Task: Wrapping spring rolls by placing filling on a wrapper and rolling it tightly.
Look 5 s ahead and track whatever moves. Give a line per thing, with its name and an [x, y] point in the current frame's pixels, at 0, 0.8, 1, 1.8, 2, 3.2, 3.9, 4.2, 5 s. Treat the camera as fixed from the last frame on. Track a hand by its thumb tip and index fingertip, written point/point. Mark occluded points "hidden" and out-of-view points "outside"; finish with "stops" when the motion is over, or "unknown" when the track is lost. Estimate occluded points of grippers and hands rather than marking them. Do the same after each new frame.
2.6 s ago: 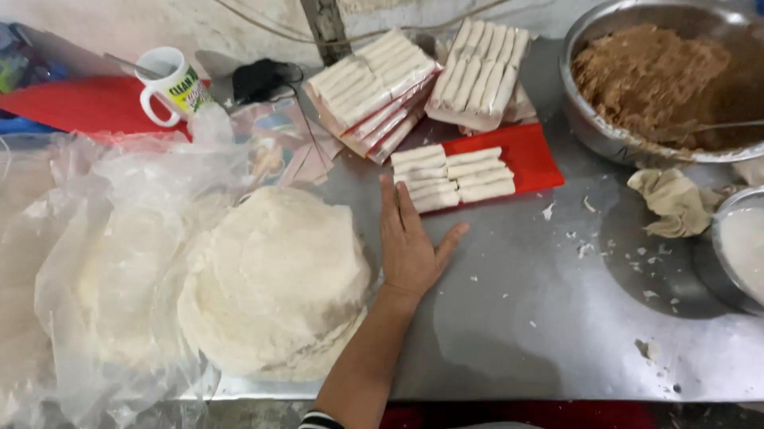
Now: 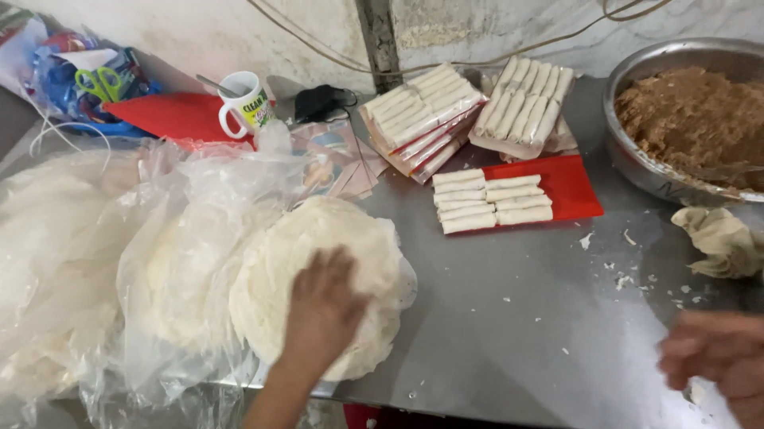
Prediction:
thin white spring roll wrapper: [328, 274] [577, 374] [546, 303] [526, 312] [537, 325] [537, 325] [537, 325] [537, 325] [544, 324]
metal fork: [734, 168] [734, 168] [734, 168] [734, 168] [734, 168] hidden [604, 332] [596, 336] [732, 240]
left hand: [366, 292]/[356, 277] [550, 333]/[573, 304] [499, 335]/[475, 287] [536, 387]/[530, 356] [534, 390]/[532, 361] [513, 341]/[487, 305] [572, 374]/[556, 326] [553, 391]/[527, 310] [505, 357]/[514, 360]
right hand: [711, 374]/[672, 325] [639, 376]/[620, 349] [722, 277]/[727, 254] [548, 373]/[540, 298] [529, 315]/[529, 250] outside [669, 327]/[608, 321] [667, 331]/[619, 326] unknown

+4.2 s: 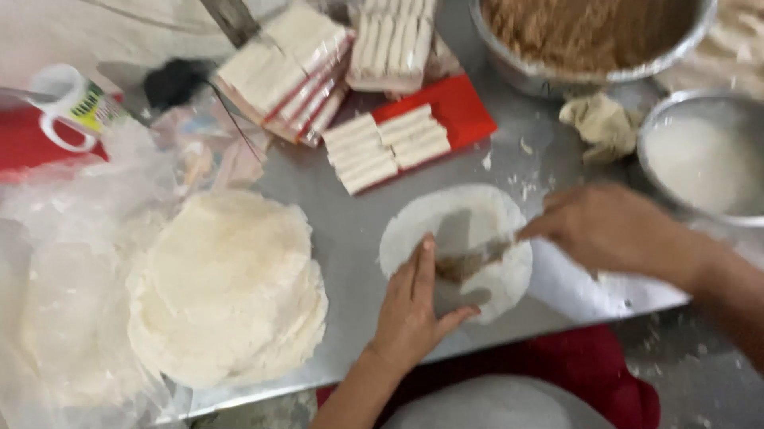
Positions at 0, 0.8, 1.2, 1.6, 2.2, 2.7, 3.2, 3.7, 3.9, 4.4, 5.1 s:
thin white spring roll wrapper: [456, 253] [461, 249] [460, 214] [459, 227] [464, 265] [441, 259] [455, 266] [455, 270] [458, 273] [456, 272] [451, 260]
metal fork: [504, 247] [601, 120] [656, 47] stops
left hand: [477, 311]/[430, 246] [426, 295]/[433, 295] [435, 259]/[434, 223] [418, 260]/[415, 248] [399, 300]/[417, 287] [420, 308]/[429, 289] [488, 330]/[468, 284] [487, 332]/[469, 286] [486, 330]/[471, 286] [487, 331]/[469, 282] [441, 301]/[448, 286]

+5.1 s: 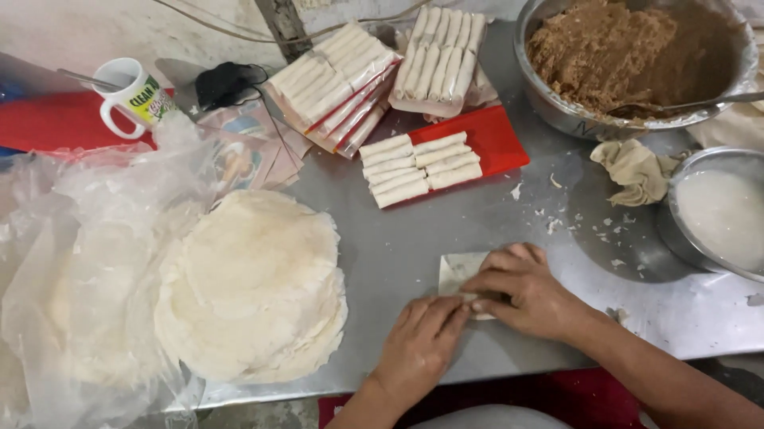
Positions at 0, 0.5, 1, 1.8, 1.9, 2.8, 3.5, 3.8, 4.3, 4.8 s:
thin white spring roll wrapper: [468, 284] [472, 273] [470, 256] [475, 261] [473, 267] [455, 260] [458, 173] [467, 122] [435, 132] [438, 131]
left hand: [457, 322]/[466, 308] [469, 292]/[464, 271] [453, 232]/[442, 208] [465, 264]/[471, 246] [461, 266]/[471, 247] [446, 274]/[459, 240] [423, 206]/[419, 169] [430, 193]/[387, 153] [427, 195]/[381, 152] [321, 287]/[300, 262]
right hand: [474, 307]/[468, 297] [477, 279]/[480, 272] [477, 237]/[493, 239] [495, 259]/[477, 244] [493, 276]/[466, 251] [454, 330]/[469, 235] [492, 176]/[475, 159] [491, 121]/[479, 113] [469, 129]/[443, 111] [518, 218]/[506, 198]

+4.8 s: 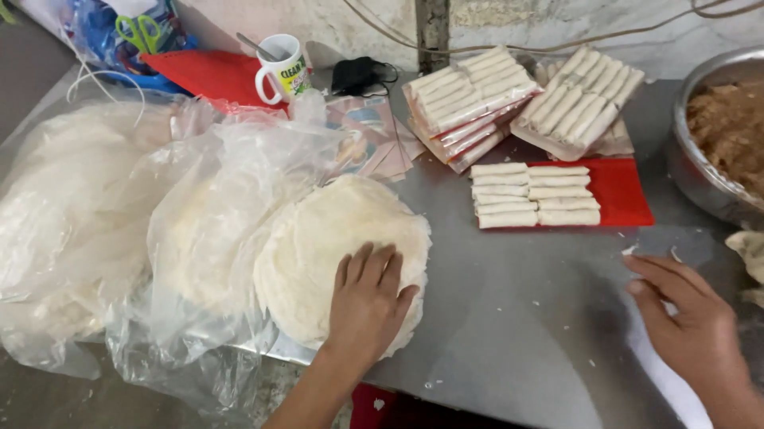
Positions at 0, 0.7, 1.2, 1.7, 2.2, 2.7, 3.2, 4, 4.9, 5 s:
thin white spring roll wrapper: [346, 256] [540, 311] [621, 353] [552, 313] [568, 326] [577, 329] [563, 330] [543, 364] [577, 383] [585, 400]
round pale spring roll wrapper: hidden [543, 311] [628, 355] [552, 313] [567, 326] [569, 327] [568, 324] [540, 344] [352, 264] [352, 264]
left hand: [411, 288]/[400, 258] [564, 385]/[562, 382] [584, 274]/[579, 281] [494, 328]/[500, 312] [513, 322]/[499, 303] [520, 333]/[530, 319] [494, 338]/[502, 319] [529, 326]/[522, 318] [548, 392]/[527, 288] [541, 346]/[550, 299]
right hand: [637, 285]/[629, 261] [660, 357]/[587, 344] [665, 408]/[708, 350] [574, 381]/[589, 335] [533, 345]/[528, 328] [551, 337]/[547, 330] [578, 321]/[572, 321] [575, 347]/[564, 334] [583, 415]/[554, 359] [622, 362]/[614, 303]

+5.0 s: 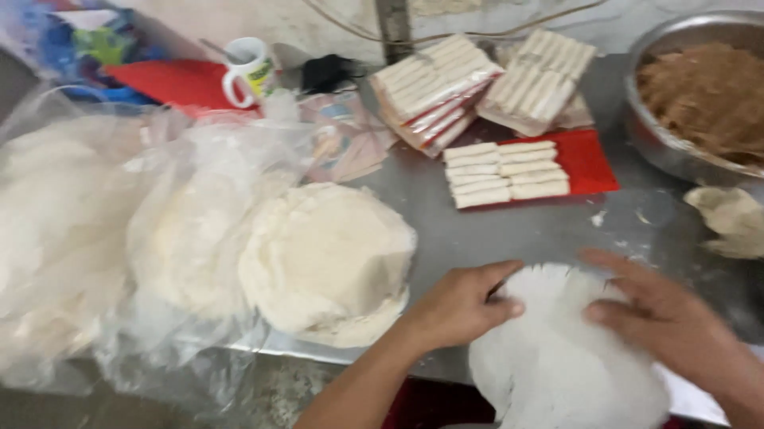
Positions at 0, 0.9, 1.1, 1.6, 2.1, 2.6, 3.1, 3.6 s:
thin white spring roll wrapper: [561, 352] [550, 309] [544, 305] stops
metal fork: outside outside outside outside outside outside outside [625, 298]
left hand: [514, 303]/[520, 262] [536, 360]/[513, 354] [536, 358]/[513, 356] [534, 356]/[508, 347] [535, 365]/[516, 327] [517, 318]/[517, 332] [530, 350]/[505, 311] [554, 346]/[550, 293]
right hand: [590, 311]/[580, 259] outside [537, 331]/[533, 266] [682, 192]/[681, 173] outside outside outside [675, 310]/[645, 301]

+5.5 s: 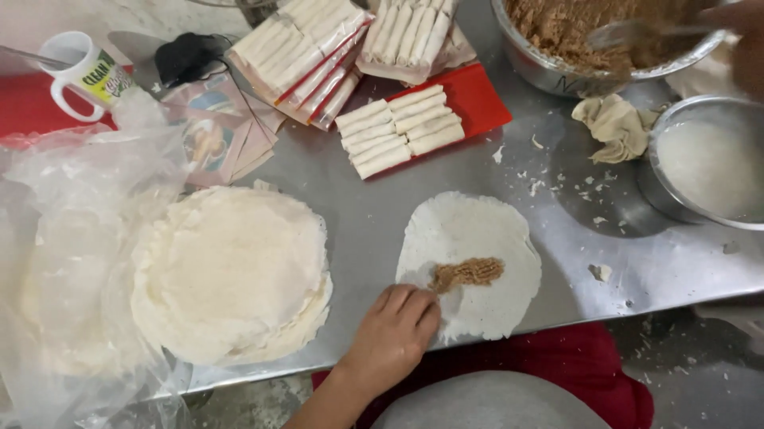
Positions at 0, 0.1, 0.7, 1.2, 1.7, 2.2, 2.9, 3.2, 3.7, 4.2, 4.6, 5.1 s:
thin white spring roll wrapper: [469, 265] [470, 258] [465, 236] [463, 233] [443, 269] [456, 267] [456, 277] [456, 267] [454, 258] [461, 255] [455, 230] [462, 237]
left hand: [423, 314]/[431, 304] [424, 293]/[427, 287] [414, 281]/[425, 266] [413, 274]/[422, 261] [400, 315]/[419, 294] [477, 321]/[469, 293] [480, 325]/[475, 293] [489, 334]/[472, 287] [448, 298]/[453, 287] [446, 249]/[441, 245] [434, 215]/[429, 208] [443, 229]/[449, 218]

